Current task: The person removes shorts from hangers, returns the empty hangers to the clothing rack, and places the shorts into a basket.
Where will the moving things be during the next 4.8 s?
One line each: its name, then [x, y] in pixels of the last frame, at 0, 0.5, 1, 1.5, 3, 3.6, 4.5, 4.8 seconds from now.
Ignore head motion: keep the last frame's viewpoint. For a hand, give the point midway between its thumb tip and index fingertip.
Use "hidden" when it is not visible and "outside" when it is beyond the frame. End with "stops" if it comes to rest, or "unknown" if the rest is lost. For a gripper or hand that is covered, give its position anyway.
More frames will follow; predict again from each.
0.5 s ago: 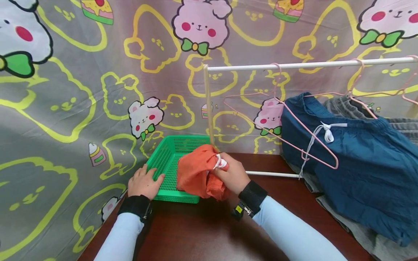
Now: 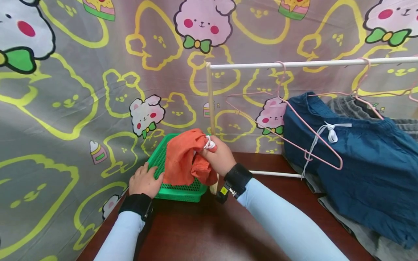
orange shorts: [187, 157] [173, 145] [185, 153] [183, 166] [185, 177] stops
right hand: [199, 145] [187, 134] [195, 145] [192, 163] [202, 169] [221, 173] [258, 176] [267, 178]

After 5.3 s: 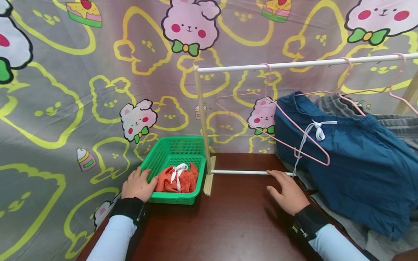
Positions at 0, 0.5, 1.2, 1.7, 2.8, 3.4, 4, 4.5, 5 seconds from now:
left hand: [152, 174] [153, 172] [179, 154] [198, 133] [207, 112] stops
right hand: [268, 179] [271, 181] [271, 181] [271, 182] [272, 184] [274, 183] [278, 182] [294, 172] [354, 142]

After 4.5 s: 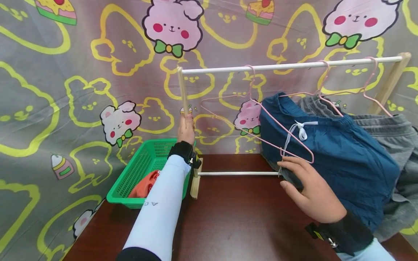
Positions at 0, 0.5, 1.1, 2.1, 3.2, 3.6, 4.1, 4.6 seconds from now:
blue shorts: [330, 155] [330, 155] [330, 155] [331, 157] [329, 162] [323, 170] [314, 175] [305, 182]
pink hanger: [319, 98] [319, 98] [319, 98] [321, 98] [318, 107] [313, 121] [300, 131] [290, 141]
right hand: [280, 173] [334, 142] [357, 121] [359, 114] [373, 122] [366, 135] [351, 144] [336, 152]

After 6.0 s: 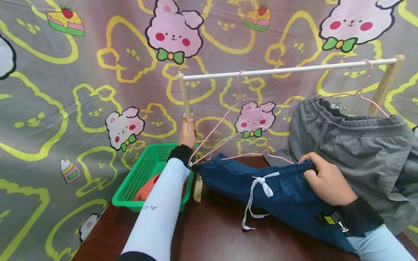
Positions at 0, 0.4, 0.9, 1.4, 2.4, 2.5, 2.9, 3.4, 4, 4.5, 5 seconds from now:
blue shorts: [278, 193] [280, 191] [279, 191] [277, 193] [277, 193] [277, 193] [275, 192] [275, 193] [273, 195] [269, 197] [269, 198]
left hand: [193, 121] [192, 120] [192, 120] [187, 119] [220, 154] [219, 155] [214, 156] [214, 163] [223, 162] [236, 160] [240, 158]
right hand: [306, 168] [309, 164] [307, 165] [305, 165] [306, 163] [306, 163] [304, 163] [302, 163] [300, 163] stops

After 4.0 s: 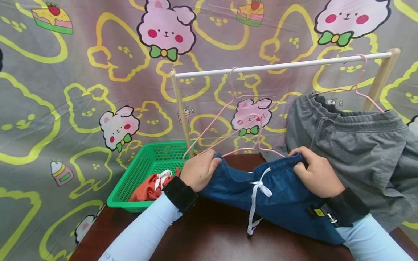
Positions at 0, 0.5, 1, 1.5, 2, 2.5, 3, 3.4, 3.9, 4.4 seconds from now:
blue shorts: [268, 194] [264, 196] [264, 196] [260, 191] [257, 190] [257, 193] [258, 197] [255, 196] [245, 193] [236, 193]
pink hanger: [257, 153] [254, 154] [256, 153] [257, 149] [255, 150] [256, 150] [259, 155] [252, 155] [237, 150] [230, 149]
left hand: [218, 161] [231, 158] [234, 157] [231, 145] [229, 143] [237, 148] [245, 158] [238, 156] [224, 150] [215, 147]
right hand: [295, 160] [291, 160] [294, 159] [294, 158] [291, 159] [291, 159] [289, 162] [283, 161] [296, 168] [297, 175]

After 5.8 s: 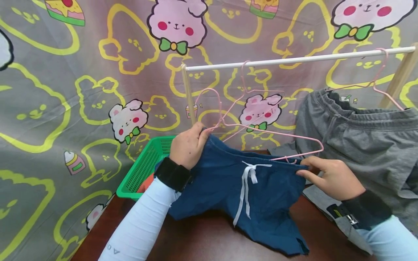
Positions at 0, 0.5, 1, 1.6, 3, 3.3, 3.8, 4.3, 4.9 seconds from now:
blue shorts: [239, 188] [237, 193] [235, 198] [231, 205] [235, 216] stops
pink hanger: [229, 132] [235, 137] [243, 140] [245, 147] [282, 152] [284, 155] [292, 142] [299, 137] [297, 139]
left hand: [207, 133] [215, 138] [223, 141] [226, 146] [213, 168] [214, 180] [215, 180] [211, 172] [210, 171]
right hand: [300, 172] [294, 175] [294, 178] [299, 157] [349, 152] [353, 153] [363, 150] [364, 152] [351, 163]

